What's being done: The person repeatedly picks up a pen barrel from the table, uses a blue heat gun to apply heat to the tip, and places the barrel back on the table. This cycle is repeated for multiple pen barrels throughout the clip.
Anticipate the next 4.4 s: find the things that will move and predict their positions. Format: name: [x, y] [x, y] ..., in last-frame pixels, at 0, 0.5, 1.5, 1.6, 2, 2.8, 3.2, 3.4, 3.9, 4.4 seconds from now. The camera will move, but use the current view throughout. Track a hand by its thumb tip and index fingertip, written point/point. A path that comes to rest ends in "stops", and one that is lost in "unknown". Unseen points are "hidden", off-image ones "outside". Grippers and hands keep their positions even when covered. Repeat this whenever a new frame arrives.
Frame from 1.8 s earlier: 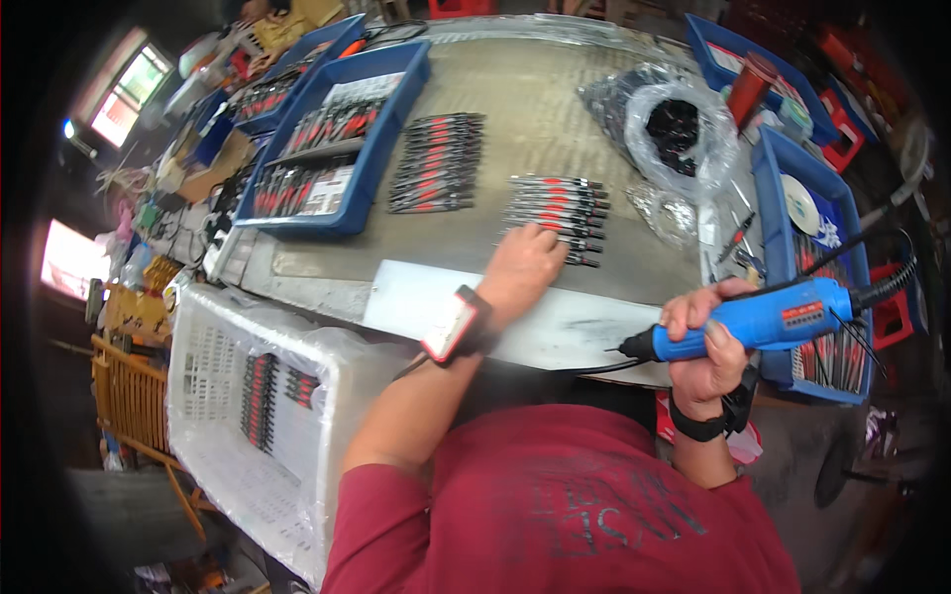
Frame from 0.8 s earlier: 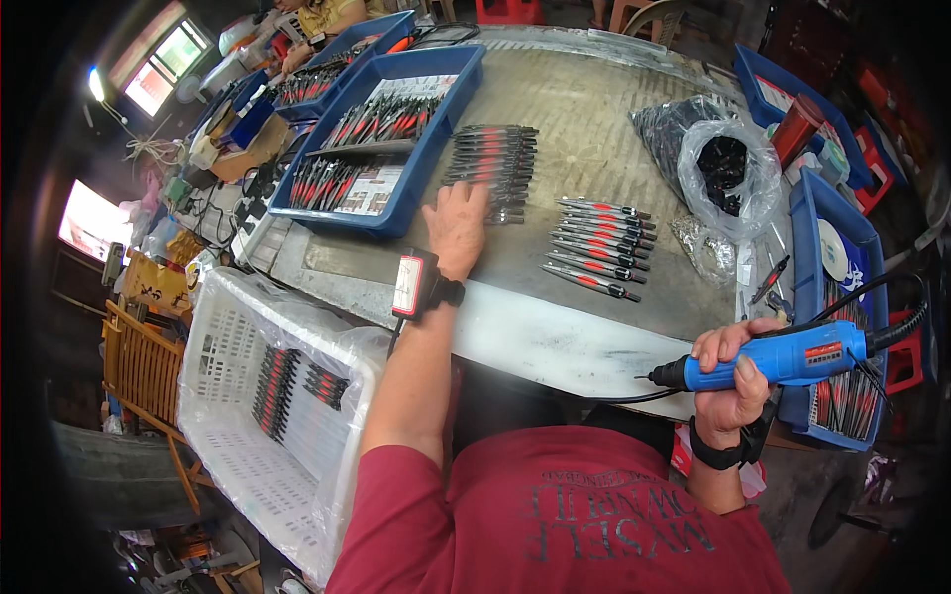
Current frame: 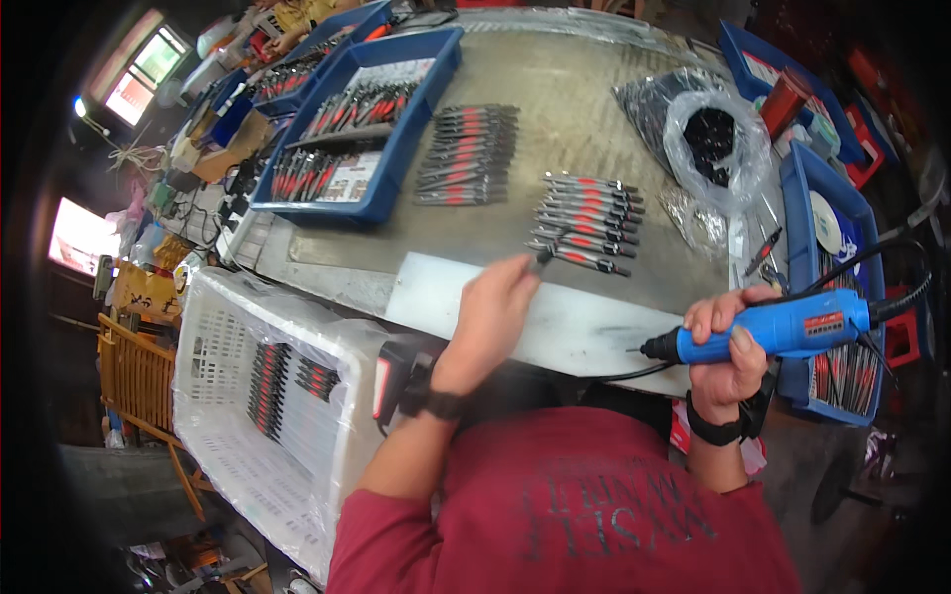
blue electric heat tool: [770, 330] [753, 335] [703, 336] [700, 334] [697, 331] [663, 304] [676, 318] [672, 313] [668, 308] [641, 271]
silver and red pen barrel: [525, 272] [562, 371] stops
left hand: [526, 278]/[523, 256] [564, 382]/[567, 395] [573, 374]/[576, 392] [573, 375]/[577, 393] unknown
right hand: [739, 341]/[755, 279] [715, 334]/[741, 278] [648, 354]/[677, 273] [646, 351]/[674, 272] [639, 342]/[666, 270] [568, 331]/[598, 275] [585, 341]/[608, 270] [588, 340]/[609, 265] [582, 334]/[603, 265] [552, 320]/[561, 259]

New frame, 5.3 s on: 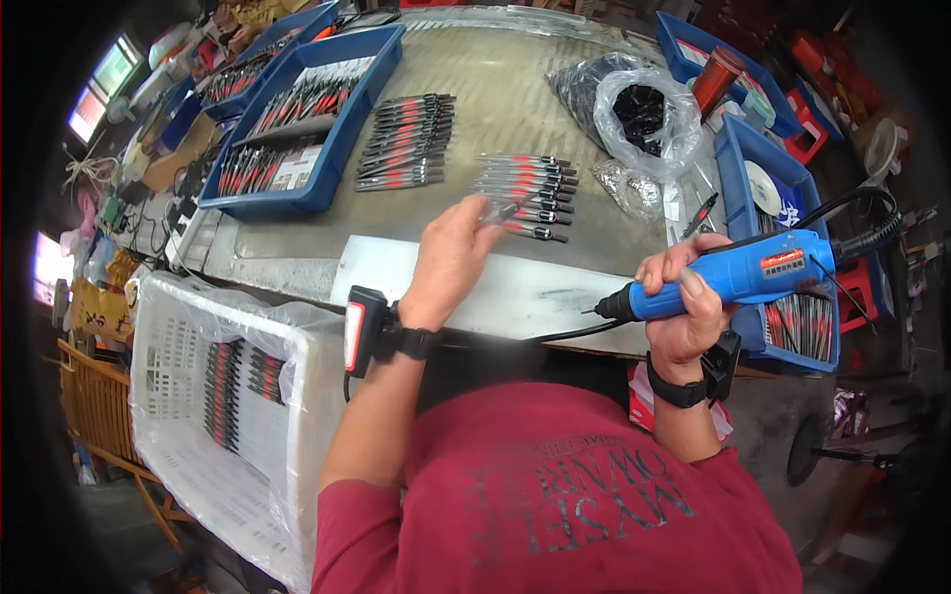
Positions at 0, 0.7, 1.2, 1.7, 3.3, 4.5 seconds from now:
blue electric heat tool: [728, 278] [729, 277] [717, 271] [711, 267] [669, 269] [628, 269]
silver and red pen barrel: [487, 221] [522, 199] hidden hidden hidden hidden
silver and red pen barrel: [397, 186] [397, 186] [397, 186] [410, 193] [514, 335] [516, 336]
left hand: [494, 224]/[485, 211] [517, 224]/[528, 212] [423, 181]/[422, 168] [404, 200]/[400, 186] [519, 343]/[525, 361] [522, 341]/[528, 362]
right hand: [686, 275]/[705, 227] [686, 282]/[700, 237] [691, 282]/[700, 229] [684, 276]/[692, 226] [617, 282]/[637, 217] [548, 296]/[573, 228]

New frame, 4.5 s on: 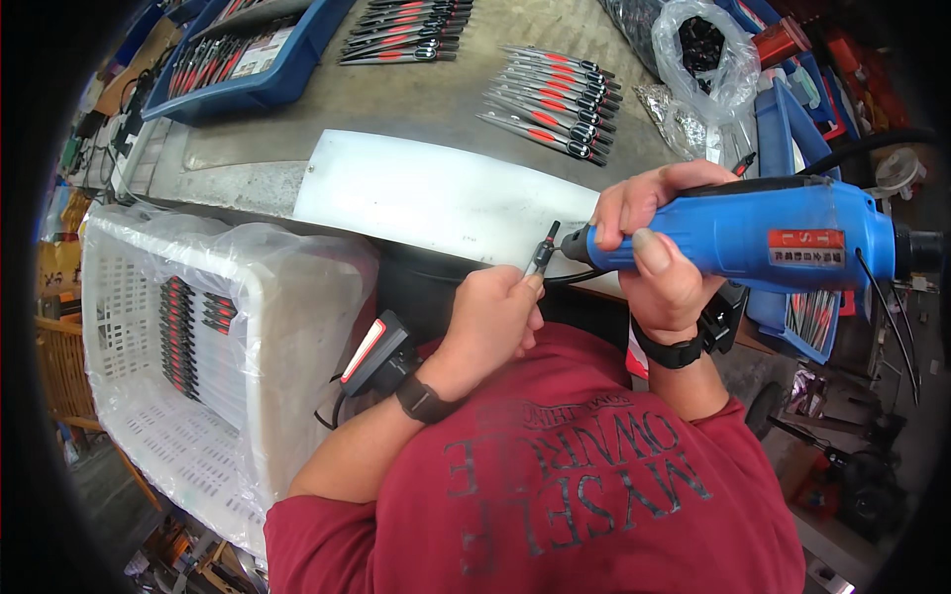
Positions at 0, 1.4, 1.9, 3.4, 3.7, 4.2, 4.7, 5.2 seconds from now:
blue electric heat tool: [728, 235] [725, 195] [704, 174] [791, 265] [784, 260] [780, 251] [776, 244] [775, 243]
silver and red pen barrel: [532, 270] hidden [534, 270] [559, 88] [565, 96] hidden hidden hidden
right hand: [618, 243]/[659, 159] [600, 221]/[638, 123] [556, 198]/[594, 117] [740, 260]/[770, 207] [736, 257]/[766, 203] [745, 257]/[765, 199] [743, 250]/[757, 194] [742, 249]/[756, 195]

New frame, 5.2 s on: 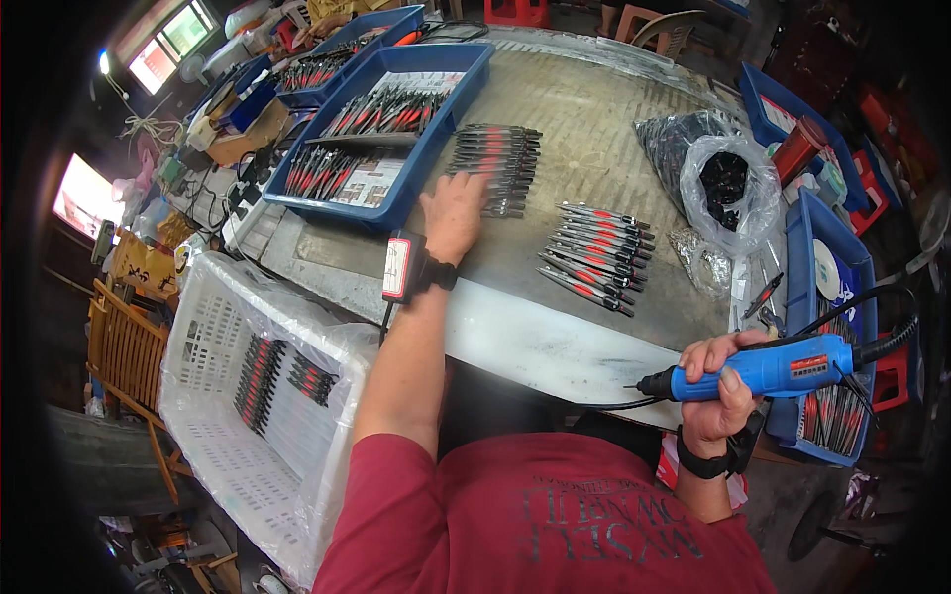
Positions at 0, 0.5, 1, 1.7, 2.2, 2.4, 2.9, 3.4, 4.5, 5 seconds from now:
blue electric heat tool: [761, 368] [760, 370] [759, 369] [755, 372] [745, 379] [735, 379] [708, 376] [701, 375] [678, 353] [689, 346]
silver and red pen barrel: [484, 214] [486, 214] [487, 211] [559, 380] [565, 395] stops
left hand: [480, 198]/[479, 189] [474, 199]/[484, 190] [476, 191]/[485, 179] [558, 392]/[558, 368] [567, 403]/[570, 417] [569, 401]/[571, 417] [573, 401]/[575, 419] stops
right hand: [727, 378]/[748, 328] [727, 378]/[747, 327] [723, 378]/[748, 323] [723, 372]/[749, 322] [704, 378]/[737, 321] [690, 381]/[721, 321] [652, 384]/[689, 316] [645, 381]/[682, 313] [584, 361]/[610, 312] [605, 364]/[634, 301]

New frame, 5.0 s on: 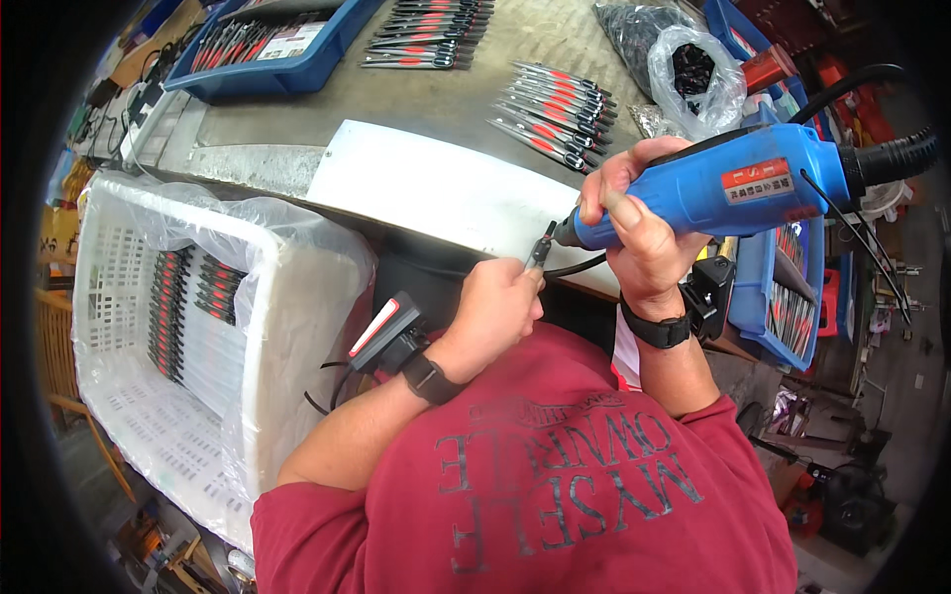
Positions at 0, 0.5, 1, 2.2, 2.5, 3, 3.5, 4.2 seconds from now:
blue electric heat tool: [710, 187] [698, 185] [647, 130] [762, 256] [757, 252] [753, 243] [749, 239] [743, 238]
silver and red pen barrel: [532, 264] [532, 266] [534, 266] [556, 90] [554, 104] hidden hidden hidden
silver and red pen barrel: [413, 65] [413, 65] [413, 65] [413, 65] [413, 65] [413, 65] [423, 70] [523, 263]
left hand: [538, 270]/[541, 294] [538, 271]/[542, 295] [537, 274]/[533, 305] [560, 106]/[561, 96] [561, 116]/[562, 109] [433, 63]/[431, 53] [420, 80]/[415, 68] [521, 279]/[517, 290]
right hand: [607, 204]/[640, 134] [583, 203]/[622, 130] [538, 189]/[559, 123] [719, 251]/[745, 206] [717, 248]/[741, 207] [719, 243]/[739, 200] [715, 239]/[738, 192] [706, 234]/[729, 185]

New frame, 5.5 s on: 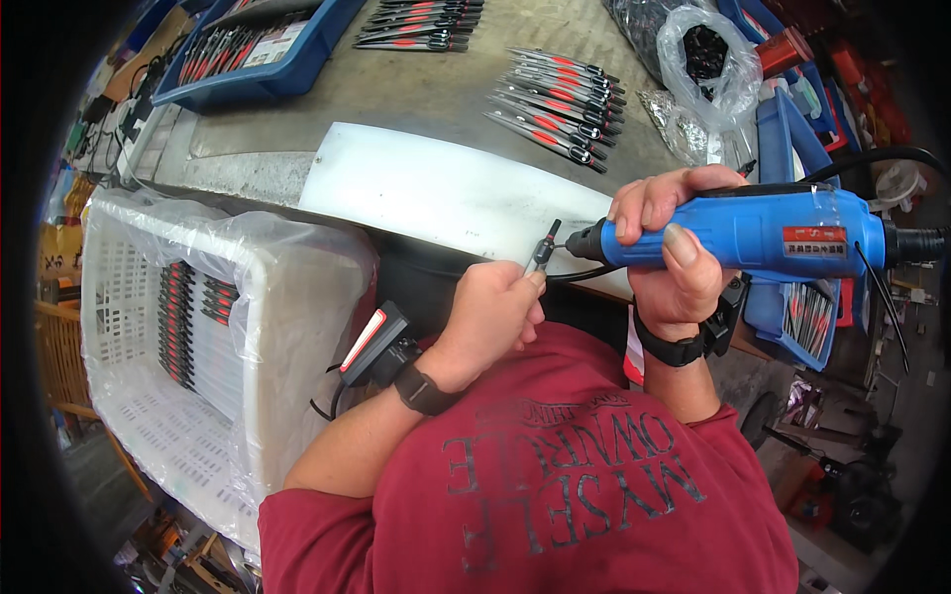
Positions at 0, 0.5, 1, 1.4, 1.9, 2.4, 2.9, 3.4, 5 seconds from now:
blue electric heat tool: [734, 233] [722, 227] [713, 198] [730, 202] [726, 197] [695, 156] [734, 198] [795, 270] [777, 248]
silver and red pen barrel: [533, 267] [534, 266] [533, 266] [534, 268] [532, 270] [533, 269] [531, 266] [560, 86] hidden
left hand: [540, 276]/[541, 300] [541, 276]/[541, 302] [544, 273]/[540, 304] [541, 273]/[537, 306] [541, 271]/[541, 303] [541, 277]/[542, 303] [539, 272]/[540, 296] [534, 105]/[520, 96] [416, 41]/[414, 28]
right hand: [661, 238]/[698, 153] [608, 228]/[652, 156] [577, 210]/[619, 146] [601, 216]/[652, 129] [601, 215]/[646, 128] [550, 196]/[578, 118] [614, 203]/[668, 127] [747, 260]/[777, 205] [739, 253]/[761, 197]

